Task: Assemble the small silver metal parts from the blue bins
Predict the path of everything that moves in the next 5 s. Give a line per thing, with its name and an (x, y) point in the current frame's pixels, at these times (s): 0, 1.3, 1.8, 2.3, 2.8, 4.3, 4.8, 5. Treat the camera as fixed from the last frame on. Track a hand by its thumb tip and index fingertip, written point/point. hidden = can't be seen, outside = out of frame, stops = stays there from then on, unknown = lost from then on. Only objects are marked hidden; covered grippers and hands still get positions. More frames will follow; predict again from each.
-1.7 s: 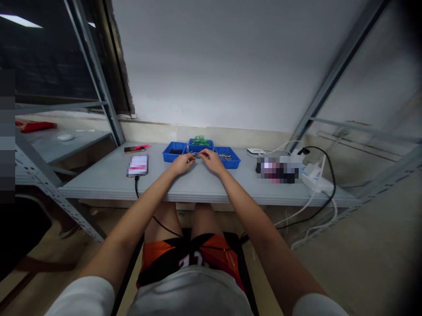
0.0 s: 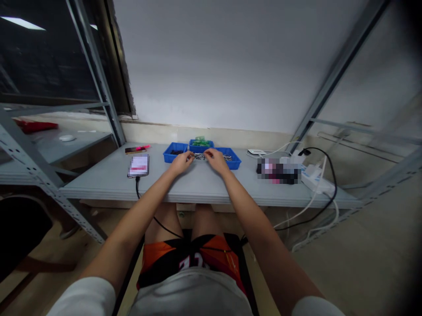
right hand: (206, 154)/(203, 154) (198, 158)/(194, 158) (197, 160)/(195, 158) (198, 160)/(196, 160) (196, 162)/(194, 162) (198, 159)/(197, 160) stops

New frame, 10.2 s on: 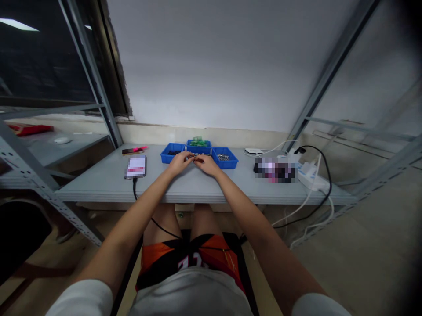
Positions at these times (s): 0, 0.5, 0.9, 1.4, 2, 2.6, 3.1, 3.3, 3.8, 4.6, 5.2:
left hand: (193, 158)/(195, 157) (193, 160)/(193, 159) (193, 163)/(194, 162) (193, 163)/(194, 163) (193, 161)/(194, 160) (192, 164)/(194, 164) (180, 151)/(178, 151) (188, 156)/(189, 156) (190, 168)/(191, 168) stops
right hand: (195, 162)/(192, 162) (195, 156)/(194, 158) (194, 160)/(193, 161) (196, 160)/(193, 158) (195, 162)/(193, 162) (195, 159)/(194, 160) (203, 164)/(201, 161) (204, 164)/(202, 163) (205, 164)/(201, 164) (199, 164)/(191, 156) (196, 165)/(190, 156)

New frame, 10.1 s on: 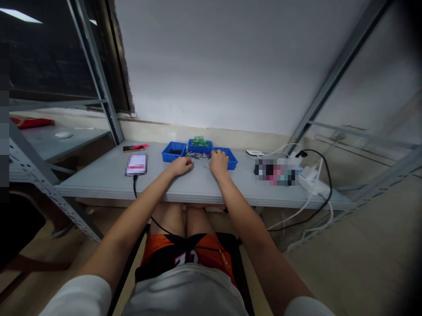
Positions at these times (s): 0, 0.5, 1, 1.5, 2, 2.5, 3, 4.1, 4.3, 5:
thin silver metal pin: (206, 167) (200, 164) (194, 161) (194, 161) (194, 160) (194, 159) (195, 159) (195, 160) (195, 159) (194, 156)
left hand: (193, 165)/(191, 167) (191, 164)/(190, 165) (191, 163)/(192, 164) (192, 164)/(193, 163) (194, 160)/(196, 160) (194, 163)/(194, 162) (194, 164)/(194, 164) (196, 163)/(197, 161) (196, 161)/(196, 160) (195, 158)/(195, 157)
right hand: (213, 157)/(211, 155) (203, 165)/(200, 164) (196, 164)/(192, 163) (196, 163)/(194, 164) (194, 163)/(193, 163) (194, 159)/(193, 161) (195, 161)/(193, 161) (195, 164)/(190, 160) (194, 163)/(191, 161) (194, 160)/(193, 160)

